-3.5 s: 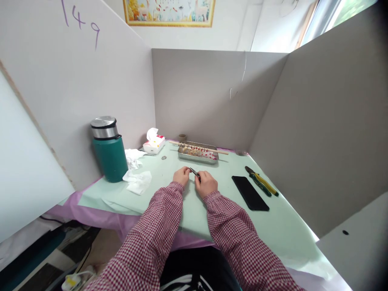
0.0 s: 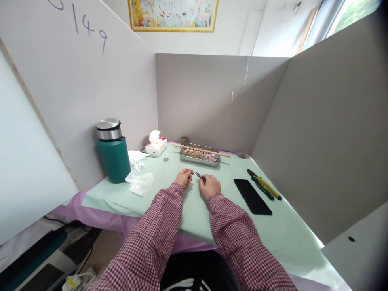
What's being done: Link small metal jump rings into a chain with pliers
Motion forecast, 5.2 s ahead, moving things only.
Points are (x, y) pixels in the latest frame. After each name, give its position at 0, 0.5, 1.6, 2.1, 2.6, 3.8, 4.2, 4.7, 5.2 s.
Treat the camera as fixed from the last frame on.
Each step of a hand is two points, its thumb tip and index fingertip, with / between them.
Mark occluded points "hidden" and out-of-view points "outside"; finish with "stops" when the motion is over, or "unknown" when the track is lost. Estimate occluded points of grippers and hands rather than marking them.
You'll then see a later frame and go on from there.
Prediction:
left hand: (191, 171)/(193, 173) (198, 174)/(197, 178) (200, 176)/(200, 182) (197, 173)/(198, 176) (195, 173)/(195, 175) (191, 171)/(192, 173) (192, 173)/(194, 175) stops

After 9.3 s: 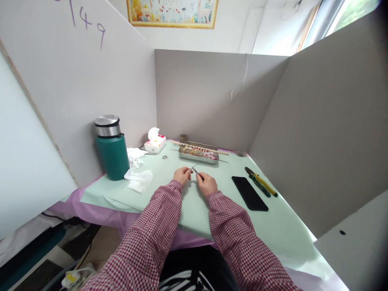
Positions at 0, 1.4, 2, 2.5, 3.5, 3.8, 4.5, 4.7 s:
small black-handled pliers: (199, 175) (199, 175) (200, 175) (198, 175) (199, 179) (199, 180) (199, 184) (199, 184)
right hand: (197, 176)/(196, 177) (197, 175)/(195, 179) (198, 175)/(196, 177) (197, 176)/(194, 177) (198, 179)/(199, 178) (185, 190)/(181, 187) unknown

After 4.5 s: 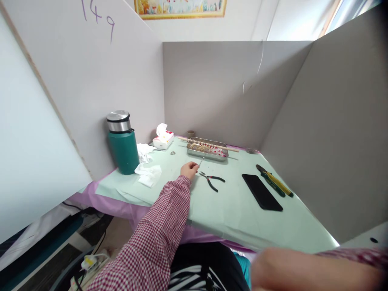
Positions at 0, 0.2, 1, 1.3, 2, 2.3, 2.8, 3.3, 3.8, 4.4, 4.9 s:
thin metal jump ring chain: (201, 162) (201, 162) (207, 168) (205, 168) (205, 167) (202, 164) (200, 167) (199, 168) (199, 168) (200, 168) (199, 165)
left hand: (198, 167)/(198, 168) (198, 166)/(198, 168) (204, 170)/(207, 172) (205, 170)/(206, 171) (203, 167)/(203, 170) (198, 161)/(200, 165) (199, 162)/(200, 164) (198, 161)/(200, 165) (197, 160)/(199, 164) (200, 163)/(202, 164) (197, 161)/(198, 165)

